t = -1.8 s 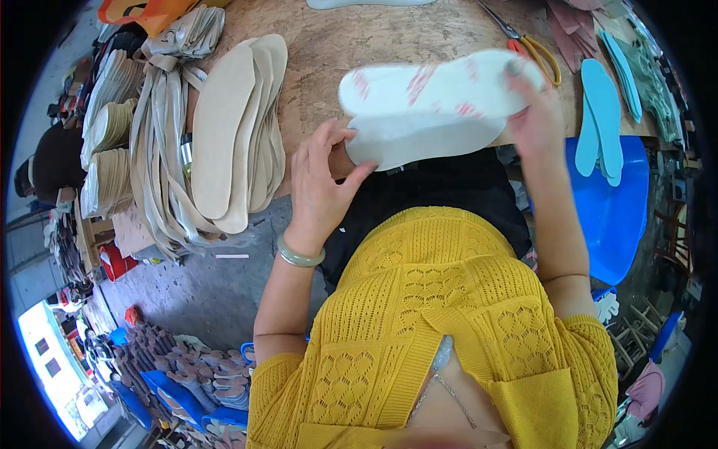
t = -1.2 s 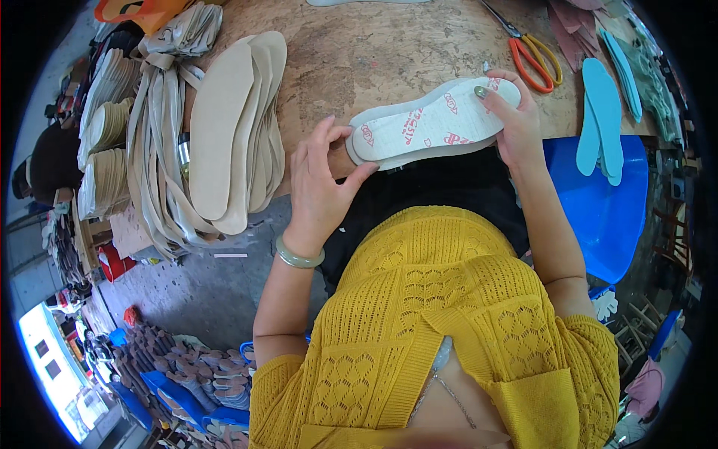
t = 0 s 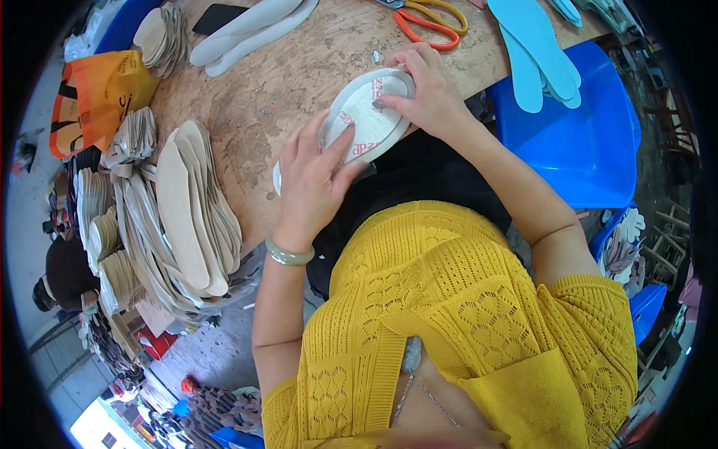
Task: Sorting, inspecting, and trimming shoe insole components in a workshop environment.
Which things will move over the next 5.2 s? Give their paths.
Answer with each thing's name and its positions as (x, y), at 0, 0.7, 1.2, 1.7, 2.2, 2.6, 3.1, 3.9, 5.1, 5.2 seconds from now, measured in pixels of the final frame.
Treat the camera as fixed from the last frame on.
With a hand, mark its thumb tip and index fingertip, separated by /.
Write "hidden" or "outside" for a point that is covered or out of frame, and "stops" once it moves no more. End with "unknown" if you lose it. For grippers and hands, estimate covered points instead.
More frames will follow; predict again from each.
beige insole cover with white underside: (365, 156) (365, 156) (365, 156) (343, 100) (242, 101) (182, 127) (257, 94) (316, 172) (280, 135) (274, 131)
blue foam pad with red-printed backing: (350, 123) (351, 120) (351, 120) (370, 101) hidden hidden hidden hidden hidden hidden
left hand: (352, 164)/(347, 132) (384, 143)/(385, 129) (389, 140)/(387, 132) (375, 129)/(369, 126) (194, 91)/(204, 88) (136, 141)/(143, 133) (180, 106)/(191, 98) (286, 91)/(283, 77) (240, 139)/(263, 131) (235, 135)/(258, 126)
right hand: (386, 96)/(390, 62) (431, 88)/(425, 80) (430, 104)/(425, 96) (409, 160)/(403, 154) (400, 155)/(390, 151) (397, 149)/(390, 139) (292, 160)/(283, 137) (285, 60)/(271, 54) (271, 30)/(260, 44) (274, 37)/(261, 51)

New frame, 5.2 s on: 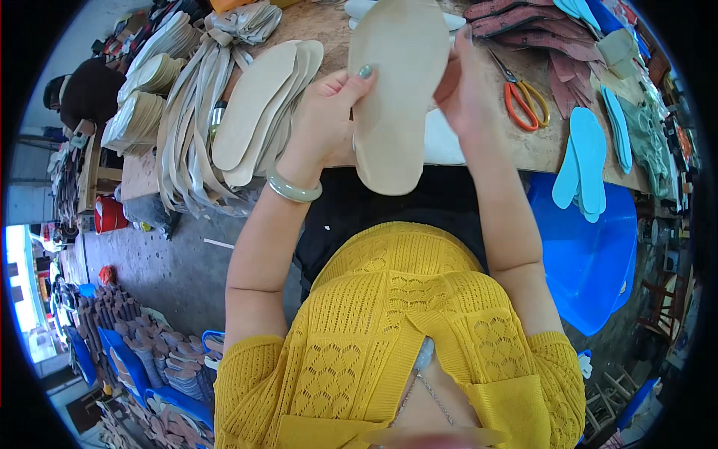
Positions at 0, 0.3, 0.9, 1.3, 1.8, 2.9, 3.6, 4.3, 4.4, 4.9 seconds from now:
beige insole cover with white underside: (395, 94) (389, 66) (257, 103) stops
blue foam pad with striped, red-printed backing: (590, 159) (590, 159) (590, 159) (590, 159) (586, 144) (446, 132) (430, 137) (433, 128) stops
left hand: (372, 74)/(386, 82) (352, 50)/(372, 61) (286, 109)/(280, 82) (378, 170)/(385, 157) (362, 181)/(392, 169) (366, 173)/(356, 149) (399, 159)/(386, 116) (412, 159)/(416, 126) (410, 158)/(419, 128) (416, 158)/(425, 136)
right hand: (444, 40)/(424, 40) (364, 154)/(360, 155) (438, 159)/(438, 145) (406, 175)/(407, 164) (575, 154)/(585, 143) (499, 120)/(507, 102) (467, 118)/(474, 104) (470, 127)/(488, 101) (470, 126)/(488, 101) (465, 122)/(477, 101)

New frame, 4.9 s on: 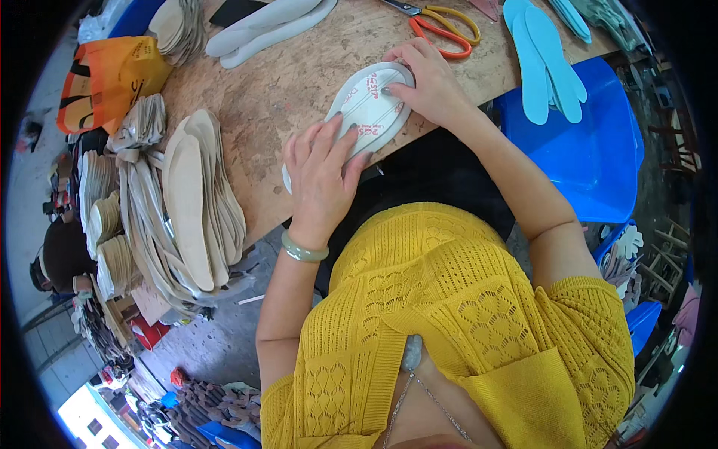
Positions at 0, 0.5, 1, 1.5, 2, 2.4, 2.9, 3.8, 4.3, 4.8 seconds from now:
beige insole cover with white underside: (366, 149) (366, 149) (352, 141) (322, 114) (326, 133) (316, 135) (259, 111) (227, 110) (289, 65) (253, 112)
blue foam pad with striped, red-printed backing: (357, 119) (354, 111) (355, 117) (339, 102) (319, 127) (306, 124) (262, 32) hidden hidden hidden
beige insole cover with white underside: hidden hidden hidden hidden hidden hidden (324, 126) (355, 139) stops
left hand: (359, 158)/(355, 132) (388, 139)/(381, 133) (354, 104)/(351, 103) (381, 125)/(374, 120) (337, 92)/(340, 92) (324, 99)/(327, 105) (214, 87)/(229, 80) (164, 110)/(180, 99) (214, 59)/(240, 43) (217, 177)/(230, 172)
right hand: (391, 87)/(389, 58) (434, 87)/(433, 76) (381, 105)/(371, 104) (421, 89)/(412, 85) (348, 100)/(344, 86) (332, 108)/(321, 90) (370, 98)/(357, 83) (302, 146)/(292, 111) (307, 152)/(299, 147) (286, 198)/(277, 194)

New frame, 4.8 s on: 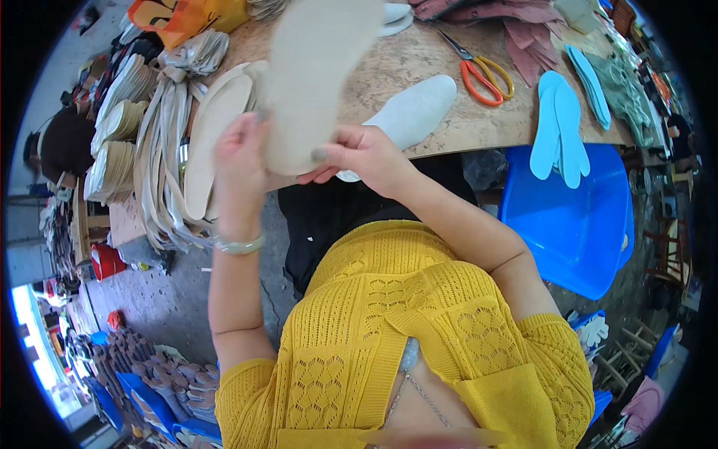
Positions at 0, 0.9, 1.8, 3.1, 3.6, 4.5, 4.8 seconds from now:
beige insole cover with white underside: (311, 81) (227, 127) stops
beige insole cover with white underside: (404, 119) (395, 118) (427, 147) (398, 244) (404, 269) (431, 169) (402, 130)
left hand: (260, 115)/(273, 117) (344, 155)/(332, 148) (308, 137)/(317, 141) (391, 263)/(381, 246) (363, 282)/(358, 272) (337, 124)/(347, 130) (329, 131)/(328, 121)
right hand: (314, 155)/(304, 152) (455, 78)/(449, 75) (529, 145)/(522, 144) (410, 262)/(415, 250) (428, 282)/(433, 269) (460, 181)/(448, 163) (447, 103)/(450, 90)

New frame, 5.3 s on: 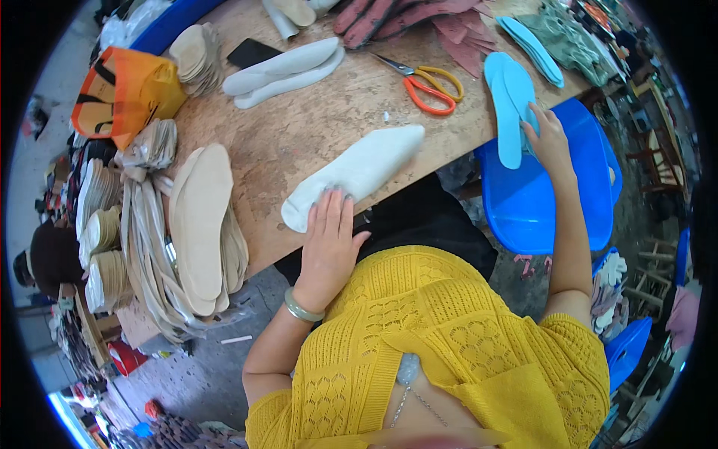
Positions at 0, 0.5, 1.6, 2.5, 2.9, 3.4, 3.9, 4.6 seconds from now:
blue foam pad with red-printed backing: (521, 99) (523, 97) (390, 199) (345, 173) (350, 179) (350, 182) (354, 170) (365, 168)
left hand: (363, 236)/(350, 202) (358, 235)/(351, 198) (338, 240)/(342, 237) (322, 269)/(313, 235) (320, 272)/(313, 239) (318, 273)/(312, 241) (359, 204)/(346, 172) (355, 206)/(354, 184)
right hand: (526, 124)/(531, 103) (537, 115)/(524, 90) (414, 176)/(397, 150) (388, 134)/(390, 106) (393, 139)/(396, 111) (392, 141)/(395, 114) (385, 148)/(390, 122) (398, 150)/(412, 104)

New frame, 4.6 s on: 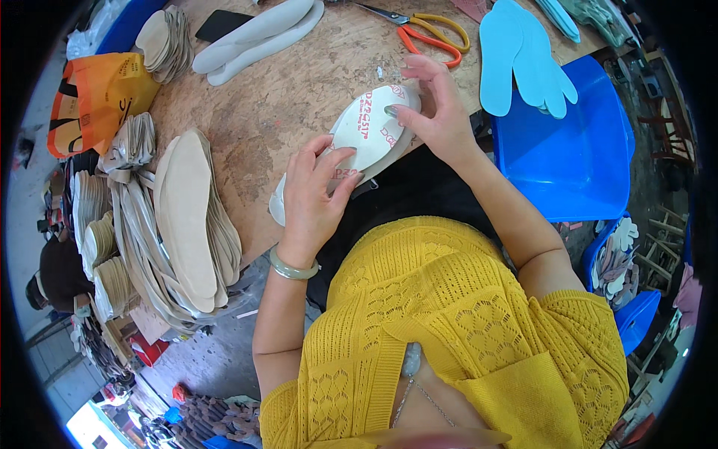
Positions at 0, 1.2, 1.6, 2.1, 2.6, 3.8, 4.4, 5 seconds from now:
blue foam pad with red-printed backing: (359, 137) (343, 137) (334, 151) (339, 148) (338, 146) (337, 147) (330, 144) (329, 145)
left hand: (353, 178)/(348, 155) (312, 209)/(262, 157) (311, 214)/(249, 156) (310, 216)/(247, 163) (312, 217)/(247, 162) (314, 198)/(252, 146) (343, 168)/(299, 120) (341, 168)/(297, 123)
right hand: (398, 111)/(410, 58) (387, 86)/(381, 55) (374, 98)/(365, 64) (376, 99)/(367, 70) (378, 95)/(367, 69) (373, 101)/(365, 74) (360, 115)/(368, 69) (357, 119)/(366, 76)

